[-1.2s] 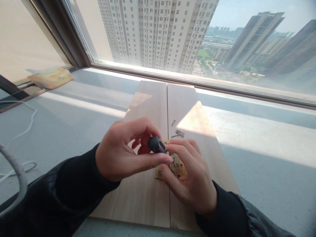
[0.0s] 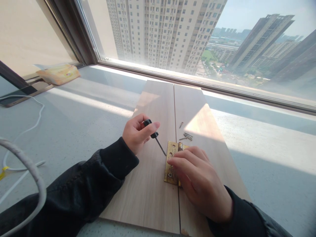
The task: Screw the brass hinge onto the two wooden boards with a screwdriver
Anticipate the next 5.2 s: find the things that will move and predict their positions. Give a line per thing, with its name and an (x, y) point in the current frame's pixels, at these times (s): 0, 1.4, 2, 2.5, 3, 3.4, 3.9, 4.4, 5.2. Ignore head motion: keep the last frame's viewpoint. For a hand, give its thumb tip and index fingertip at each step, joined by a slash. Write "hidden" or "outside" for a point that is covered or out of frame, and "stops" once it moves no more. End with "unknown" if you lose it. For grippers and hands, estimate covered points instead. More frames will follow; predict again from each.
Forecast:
black-handled screwdriver: (155, 135) (154, 135) (154, 135) (144, 125) (140, 125) stops
small metal screw: hidden (174, 163) (182, 157) (220, 135) (213, 137) (202, 152) (196, 154) (195, 153) (200, 130)
left hand: (160, 122)/(148, 129) (159, 123)/(148, 129) (159, 122)/(148, 130) (147, 113)/(140, 122) (144, 113)/(137, 120) stops
right hand: (179, 167)/(168, 164) (180, 161)/(177, 161) (191, 154)/(190, 153) (227, 126)/(225, 130) (218, 130)/(216, 133) (207, 150)/(207, 152) (200, 151)/(202, 155) (198, 150)/(201, 154) (203, 137)/(202, 137)

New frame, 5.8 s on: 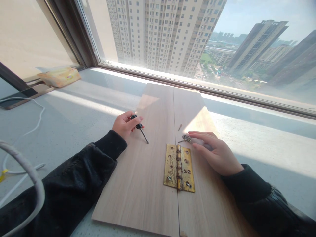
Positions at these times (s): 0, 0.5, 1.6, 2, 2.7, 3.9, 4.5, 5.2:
black-handled screwdriver: (139, 127) (162, 146) (195, 190) (199, 201) (197, 195) (217, 217) (213, 197) (213, 194)
left hand: (143, 117)/(137, 122) (168, 150)/(162, 143) (206, 203)/(202, 191) (208, 211)/(205, 198) (209, 207)/(204, 195) (230, 221)/(198, 218) (221, 208)/(222, 201) (225, 210)/(222, 193)
right hand: (196, 144)/(190, 135) (202, 139)/(201, 142) (202, 140)/(201, 143) (201, 139)/(201, 143) (202, 140)/(201, 144) (197, 222)/outside (218, 211)/(236, 215) (229, 210)/(222, 194)

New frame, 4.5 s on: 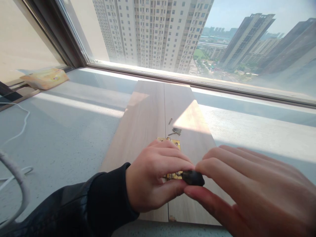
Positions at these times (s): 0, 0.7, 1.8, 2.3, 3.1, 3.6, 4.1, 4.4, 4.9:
black-handled screwdriver: (190, 177) (191, 174) (193, 173) (194, 176) (190, 176) (191, 173) (191, 169) (179, 158) (145, 125)
left hand: (197, 186)/(199, 180) (201, 187)/(200, 174) (202, 188)/(206, 175) (203, 192)/(208, 180) (200, 189)/(194, 178) (197, 187)/(195, 176) (196, 181)/(196, 173) (193, 169)/(178, 159) (152, 120)/(147, 125)
right hand: (191, 187)/(209, 190) (202, 186)/(198, 174) (205, 182)/(203, 183) (197, 185)/(207, 189) (192, 189)/(204, 182) (197, 183)/(201, 179) (194, 181)/(201, 179) (184, 180)/(197, 181) (186, 176)/(182, 184)

